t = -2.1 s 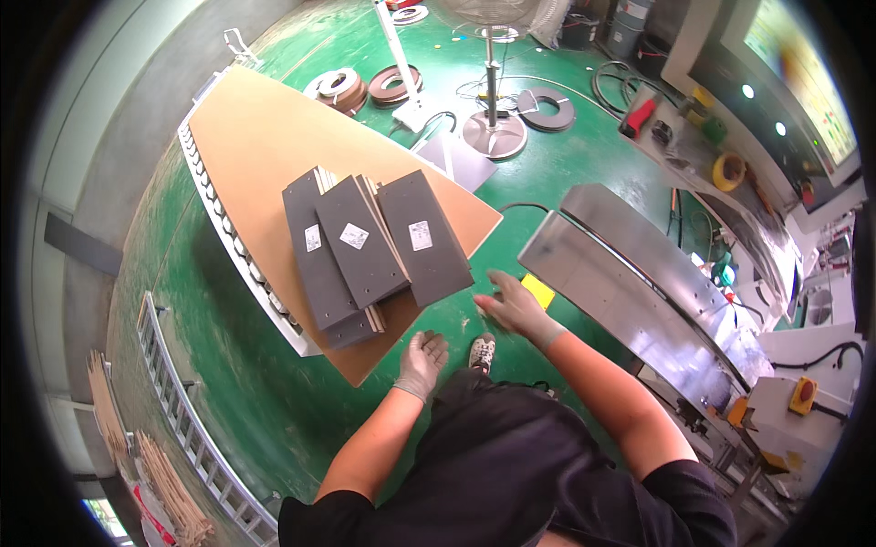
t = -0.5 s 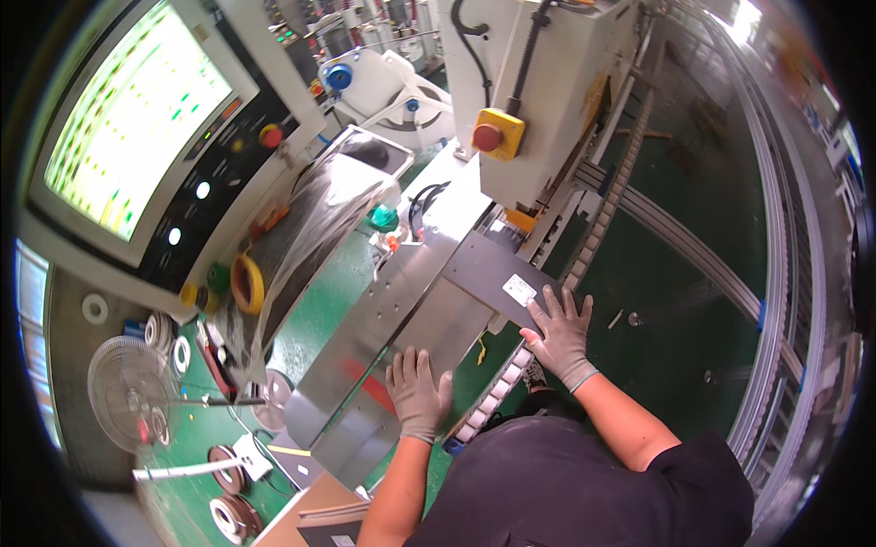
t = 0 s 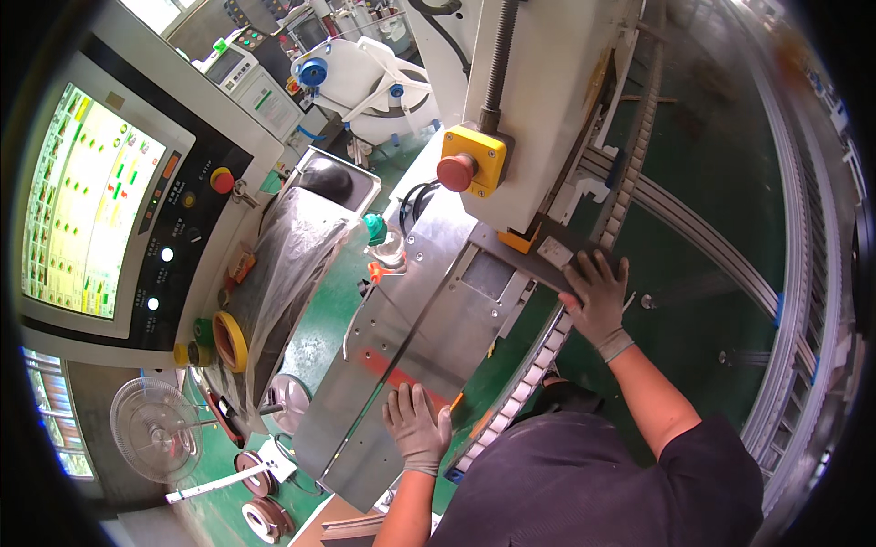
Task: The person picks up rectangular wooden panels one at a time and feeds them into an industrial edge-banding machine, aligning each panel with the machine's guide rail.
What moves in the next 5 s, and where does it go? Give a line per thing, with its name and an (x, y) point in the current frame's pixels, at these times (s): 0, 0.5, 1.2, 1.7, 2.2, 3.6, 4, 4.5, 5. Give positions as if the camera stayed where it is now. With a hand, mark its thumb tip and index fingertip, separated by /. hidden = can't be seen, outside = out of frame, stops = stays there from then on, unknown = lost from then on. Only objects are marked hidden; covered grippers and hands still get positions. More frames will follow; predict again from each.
dark grey wooden panel: (545, 250) (602, 184) hidden hidden hidden hidden hidden hidden hidden
dark grey wooden panel: outside outside outside outside outside (480, 347) (491, 314) (555, 233) (591, 199)
right hand: (564, 296)/(569, 270) (596, 218)/(605, 201) (429, 499)/(417, 495) (372, 521)/(362, 504) (408, 478)/(399, 466) (521, 385)/(529, 357) (526, 367)/(533, 342) (576, 285)/(583, 261) (584, 216)/(589, 202)

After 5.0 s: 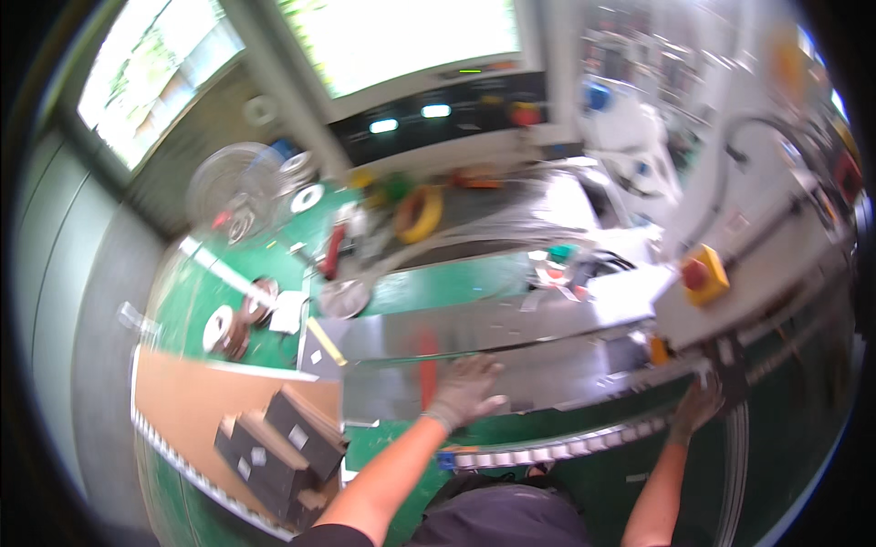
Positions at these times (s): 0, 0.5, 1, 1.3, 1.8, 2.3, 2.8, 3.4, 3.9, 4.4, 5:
dark grey wooden panel: (302, 435) (302, 435) (305, 438) (312, 446) (481, 419) (599, 397) (645, 377) (720, 362) hidden hidden hidden
dark grey wooden panel: hidden hidden (297, 430) (297, 430) (297, 430) (297, 430) (297, 430) (297, 430) (297, 430) (297, 430) (311, 453)
left hand: (500, 399)/(495, 366) (418, 467)/(424, 460) (354, 475)/(368, 469) (351, 458)/(362, 446) (498, 428)/(513, 418) (476, 396)/(479, 368) (461, 396)/(461, 370) (463, 397)/(463, 371) (458, 443)/(456, 420) (351, 470)/(349, 468) (358, 477)/(365, 468)
right hand: (692, 380)/(703, 374) (423, 449)/(419, 432) (376, 442)/(381, 438) (409, 458)/(412, 450) (494, 473)/(543, 436) (567, 441)/(589, 426) (602, 431)/(620, 421) (695, 396)/(707, 387) (574, 413)/(575, 409) (386, 461)/(381, 445) (389, 462)/(397, 459)

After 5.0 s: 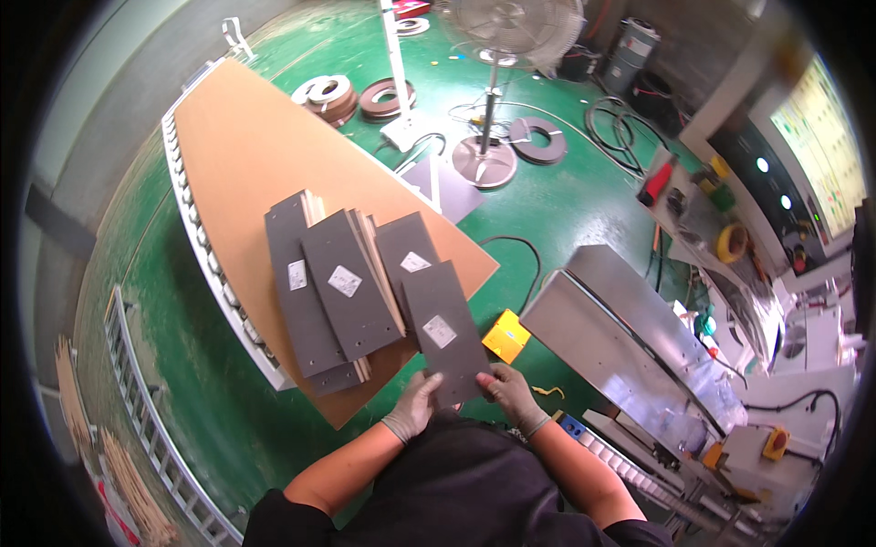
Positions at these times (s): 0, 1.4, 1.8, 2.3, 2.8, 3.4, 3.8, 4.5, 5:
dark grey wooden panel: (446, 331) (697, 454) (710, 459) (710, 459) (702, 451) (706, 449) (719, 466) (703, 487) hidden
dark grey wooden panel: (407, 249) (407, 249) (407, 249) (407, 249) (407, 249) (407, 249) (407, 249) (407, 249) (419, 279)
left hand: (442, 374)/(451, 366) (614, 391)/(625, 375) (611, 391)/(624, 377) (609, 390)/(623, 374) (613, 391)/(625, 375) (611, 391)/(625, 377) (609, 392)/(625, 376) (601, 395)/(615, 376) (407, 334)/(408, 343)
right hand: (480, 377)/(482, 376) (621, 467)/(640, 467) (633, 479)/(651, 477) (631, 479)/(653, 475) (623, 470)/(648, 467) (632, 469)/(647, 465) (655, 483)/(669, 481) (672, 476)/(675, 476) (617, 430)/(619, 430)

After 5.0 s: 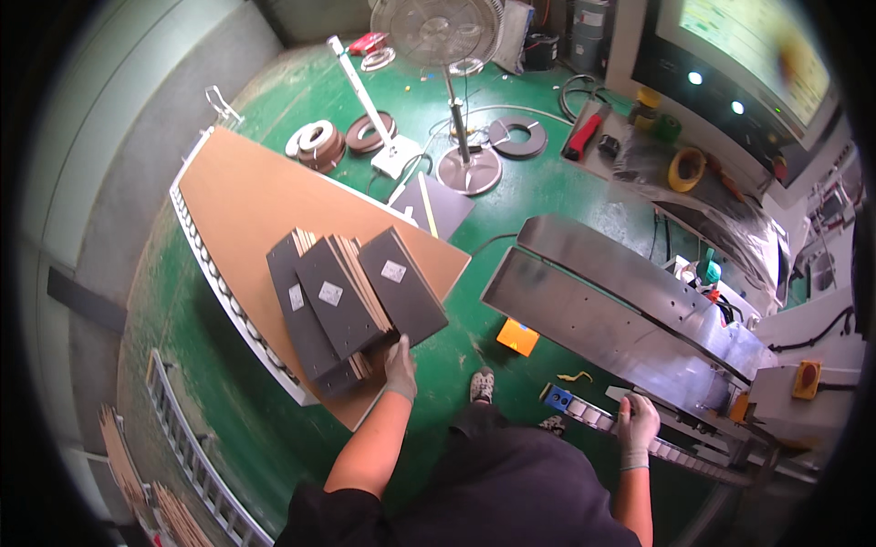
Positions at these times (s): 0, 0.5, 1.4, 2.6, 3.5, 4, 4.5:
dark grey wooden panel: (402, 284) (410, 293) (674, 409) (740, 435) hidden hidden hidden
dark grey wooden panel: hidden hidden (423, 288) (423, 288) (423, 288) (401, 284) (463, 311)
left hand: (404, 337)/(409, 346) (438, 360)/(439, 363) (565, 348)/(567, 341) (564, 317)/(572, 294) (506, 351)/(499, 328) (415, 327)/(415, 329) (467, 364)/(476, 361)
right hand: (625, 398)/(628, 398) (607, 393)/(612, 391) (637, 470)/(637, 449) (681, 448)/(697, 449) (684, 427)/(685, 428) (616, 399)/(623, 399) (600, 399)/(609, 389)

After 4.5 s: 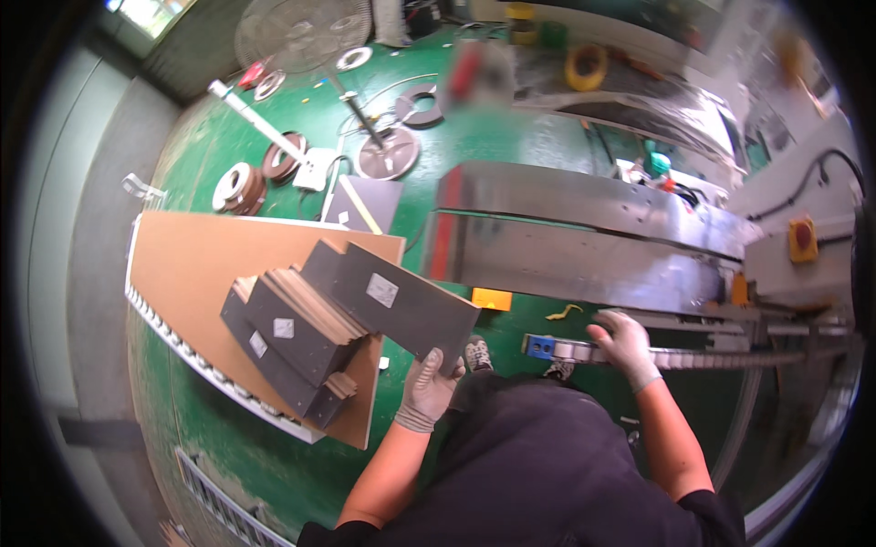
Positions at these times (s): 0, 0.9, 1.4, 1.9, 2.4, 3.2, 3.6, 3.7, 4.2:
dark grey wooden panel: (400, 301) (698, 318) (708, 308) (731, 309) (738, 300) (766, 323) hidden hidden hidden
dark grey wooden panel: (322, 264) (322, 264) (322, 264) (322, 264) (322, 264) (322, 264) (322, 264) (322, 264) (342, 290)
left hand: (434, 349)/(444, 342) (553, 260)/(552, 236) (548, 255)/(548, 236) (536, 253)/(534, 235) (541, 254)/(536, 234) (548, 255)/(546, 238) (501, 315)/(483, 281) (444, 328)/(420, 312) (378, 322)/(392, 334)
right hand: (589, 332)/(595, 318) (668, 372)/(663, 364) (639, 361)/(666, 352) (664, 364)/(694, 352) (673, 354)/(702, 332) (736, 348)/(751, 335) (688, 330)/(689, 334) (667, 332)/(669, 339) (623, 323)/(630, 325)

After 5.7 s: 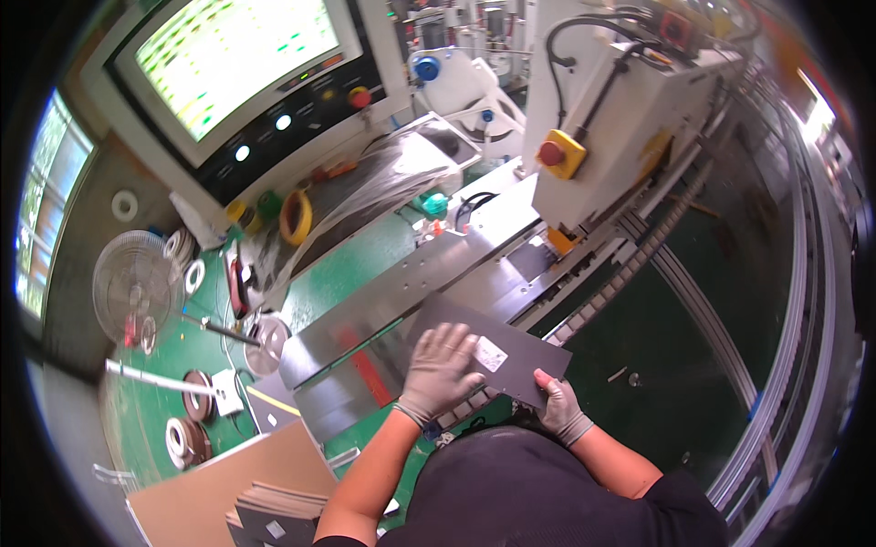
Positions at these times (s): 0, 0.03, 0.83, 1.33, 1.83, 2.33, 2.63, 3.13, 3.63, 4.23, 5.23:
dark grey wooden panel: (490, 354) (499, 351) (570, 272) (622, 238) hidden hidden hidden hidden hidden hidden hidden
dark grey wooden panel: (278, 529) (278, 529) (278, 529) (278, 529) (278, 529) (275, 529) (275, 528) (272, 525) (384, 359) (536, 304) (605, 259)
left hand: (474, 373)/(467, 340) (464, 366)/(454, 332) (416, 365)/(405, 341) (414, 365)/(404, 340) (438, 401)/(424, 380) (330, 539)/(344, 534) (330, 538)/(342, 534) (327, 524)/(338, 517) (452, 411)/(456, 404) (387, 358)/(384, 357) (384, 363)/(379, 361)
right hand: (536, 372)/(524, 365) (543, 373)/(532, 367) (600, 321)/(598, 322) (648, 279)/(644, 276) (543, 324)/(546, 317) (460, 409)/(464, 395) (454, 413)/(457, 399) (452, 415)/(454, 403) (458, 376)/(445, 374) (559, 340)/(556, 339) (639, 290)/(629, 289)

